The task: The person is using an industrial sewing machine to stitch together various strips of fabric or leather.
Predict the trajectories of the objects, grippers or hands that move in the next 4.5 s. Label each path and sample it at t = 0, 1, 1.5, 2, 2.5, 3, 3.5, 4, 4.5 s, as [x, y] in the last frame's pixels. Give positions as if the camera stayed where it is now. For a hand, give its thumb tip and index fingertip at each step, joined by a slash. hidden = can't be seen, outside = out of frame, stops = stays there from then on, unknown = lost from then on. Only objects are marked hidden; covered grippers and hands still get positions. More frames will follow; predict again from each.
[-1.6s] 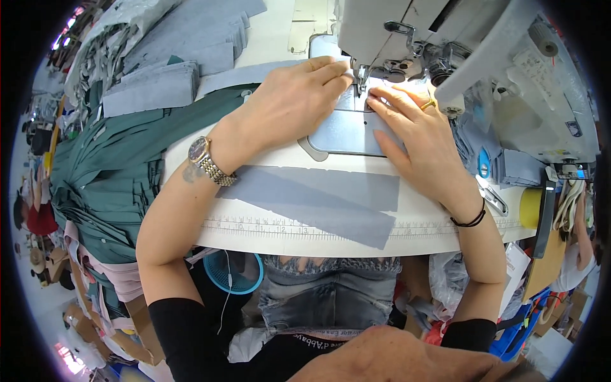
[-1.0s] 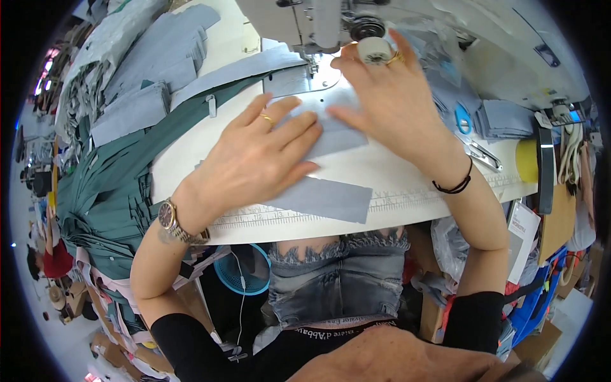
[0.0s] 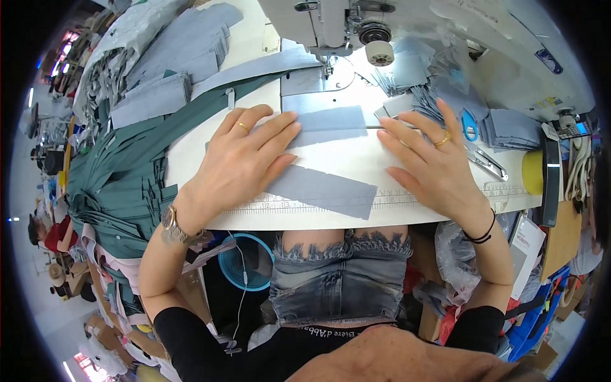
grey fabric strip: [298, 128] [278, 119] [250, 118] [253, 115] [244, 118] [241, 119] [242, 119] [249, 116] [249, 116]
small grey fabric tab: hidden hidden [316, 92] [318, 98] [321, 97] [323, 97] [318, 93] [301, 99] [301, 99]
left hand: [281, 152]/[294, 122] [326, 112]/[335, 98] [295, 108]/[302, 101] [294, 116]/[311, 98] [300, 120]/[315, 100] [302, 118]/[315, 99] [301, 110]/[313, 93] [190, 179]/[183, 166] [225, 125]/[220, 114]
right hand: [394, 164]/[388, 135] [404, 119]/[413, 89] [336, 144]/[327, 109] [351, 139]/[341, 114] [355, 128]/[344, 104] [354, 127]/[343, 104] [350, 122]/[337, 100] [360, 110]/[346, 93] [363, 106]/[352, 91]

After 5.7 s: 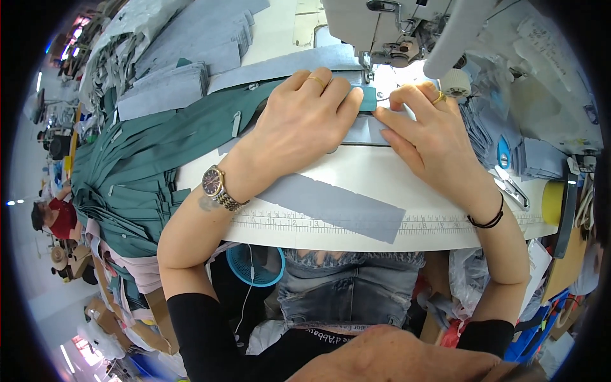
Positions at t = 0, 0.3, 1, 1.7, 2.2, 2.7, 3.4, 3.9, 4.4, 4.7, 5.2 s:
green zipper: [221, 124] [224, 124] [228, 125] [226, 124] [230, 126] [233, 128] [205, 149] [207, 148] [206, 146] [205, 145] [211, 140]
light grey fabric strip: hidden hidden hidden hidden hidden [168, 88] [266, 101] [272, 102] [273, 98] [273, 96] [276, 93]
left hand: [331, 115]/[357, 91] [332, 113]/[356, 89] [327, 128]/[357, 105] [334, 116]/[348, 102] [199, 85]/[192, 80] [188, 104]/[188, 92] [332, 109]/[344, 93] [341, 112]/[366, 98] [343, 105]/[369, 97] [344, 108]/[370, 99] [347, 115]/[368, 99]
right hand: [390, 132]/[379, 112] [387, 132]/[381, 115] [397, 134]/[382, 99] [385, 131]/[377, 107] [395, 129]/[382, 102] [397, 129]/[386, 101] [391, 134]/[379, 106] stops

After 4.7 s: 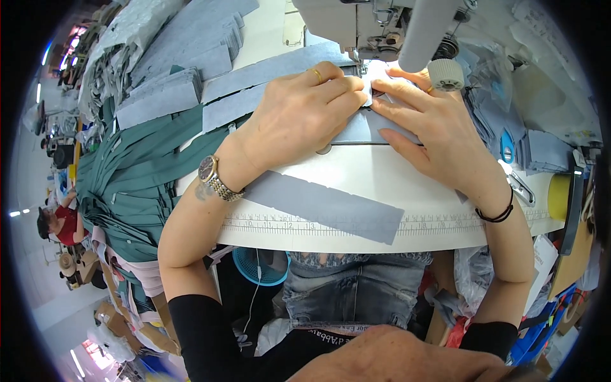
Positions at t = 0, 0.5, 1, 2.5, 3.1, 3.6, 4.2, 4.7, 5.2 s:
grey fabric strip: [322, 203] [322, 203] [322, 203] [322, 203] [293, 136] [294, 137] [294, 137] [284, 121] [282, 119]
green zipper: [204, 148] [208, 145] [209, 147] [207, 129] stops
light grey fabric strip: [267, 96] [270, 94] [266, 96] [275, 51] stops
small grey fabric tab: hidden hidden hidden hidden hidden [418, 124] [389, 107] [365, 94] [362, 95]
left hand: [339, 106]/[364, 95] [342, 113]/[363, 96] [335, 113]/[348, 102] [354, 205]/[370, 172] [377, 160]/[397, 130] [390, 110]/[400, 99] [298, 93]/[305, 88] [322, 104]/[340, 91] [329, 111]/[348, 98]
right hand: [386, 132]/[378, 105] [395, 122]/[379, 102] [399, 120]/[383, 103] [421, 90]/[413, 72] [464, 187]/[464, 173] [431, 139]/[438, 120] [403, 150]/[403, 129] [377, 143]/[374, 113] [376, 143]/[372, 115]

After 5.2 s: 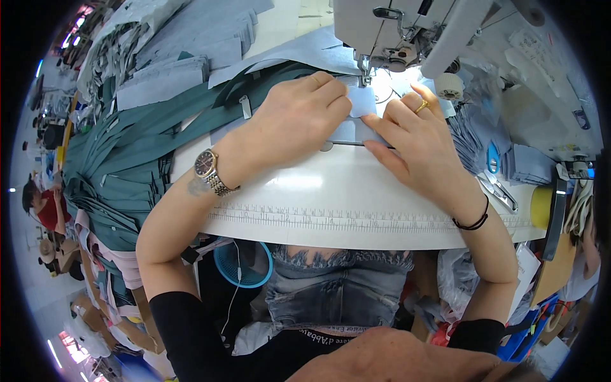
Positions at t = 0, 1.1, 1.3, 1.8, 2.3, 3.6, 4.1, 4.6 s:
grey fabric strip: [284, 117] [259, 115] [249, 121] [252, 129] stops
green zipper: hidden hidden hidden hidden [139, 223] [189, 143] [190, 136] [191, 137]
small grey fabric tab: [362, 101] [363, 92] [362, 91] [359, 89] [359, 89] hidden hidden hidden
left hand: [329, 113]/[349, 103] [337, 117]/[354, 101] [352, 117]/[359, 103] [232, 237]/[226, 221] [174, 237]/[158, 230] [356, 99]/[347, 91] [355, 91]/[342, 87] [355, 90]/[341, 87]
right hand: [371, 147]/[370, 120] [393, 125]/[386, 102] [398, 128]/[384, 105] [401, 114]/[388, 96] [403, 114]/[391, 96] [388, 136]/[380, 116] [384, 132]/[377, 115] [386, 135]/[377, 101]

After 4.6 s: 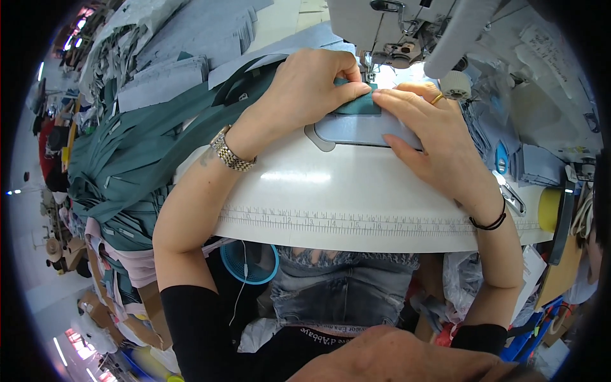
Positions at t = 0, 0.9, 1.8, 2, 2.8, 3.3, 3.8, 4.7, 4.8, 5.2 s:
green zipper: [191, 138] [208, 128] [198, 131] [195, 139] [195, 138] [194, 141] [194, 139] [201, 131] [200, 128] [199, 119]
light grey fabric strip: hidden [158, 85] [284, 78] [278, 84] [273, 96] [278, 98] [270, 97] [272, 82] [271, 79] [269, 63]
left hand: [359, 87]/[345, 84] [194, 71]/[183, 68] [340, 119]/[348, 105] [341, 112]/[355, 90] [341, 118]/[365, 97] [336, 127]/[355, 102] [338, 117]/[355, 105] [335, 106]/[356, 93] [335, 101]/[356, 89] [335, 74]/[350, 63]
right hand: [390, 134]/[381, 99] [397, 131]/[385, 101] [395, 140]/[382, 112] [390, 137]/[376, 108] [387, 138]/[380, 112] [393, 133]/[387, 118] [396, 125]/[385, 110] [383, 133]/[380, 94] [383, 132]/[381, 92] [387, 129]/[383, 85]

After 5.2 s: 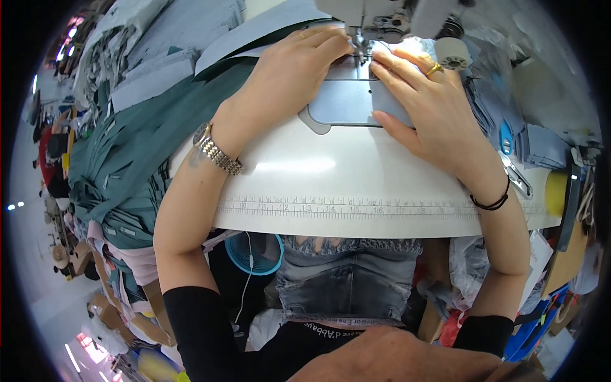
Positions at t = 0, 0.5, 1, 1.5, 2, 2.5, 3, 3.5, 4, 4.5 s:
light grey fabric strip: [256, 50] [269, 43] stops
green zipper: hidden hidden [175, 229] [92, 167] [99, 164] [179, 181] [218, 187] [257, 109] [181, 123] [173, 82]
grey fabric strip: hidden hidden hidden hidden [253, 100] [283, 118] [323, 109] [318, 86] [318, 80] [344, 49]
left hand: [327, 56]/[342, 45] [325, 162]/[331, 147] [285, 214]/[283, 194] [46, 133]/[65, 151] [56, 124]/[73, 126] [140, 95]/[131, 75] [299, 95]/[291, 87] [239, 120]/[241, 114] [309, 125]/[317, 108] [325, 77]/[334, 66]
right hand: [385, 110]/[378, 65] [393, 111]/[378, 93] [353, 195]/[329, 179] [267, 229]/[246, 205] [259, 174]/[235, 133] [298, 219]/[260, 180] [361, 176]/[326, 144] [355, 150]/[335, 115] [361, 155]/[346, 110] [365, 140]/[355, 104]

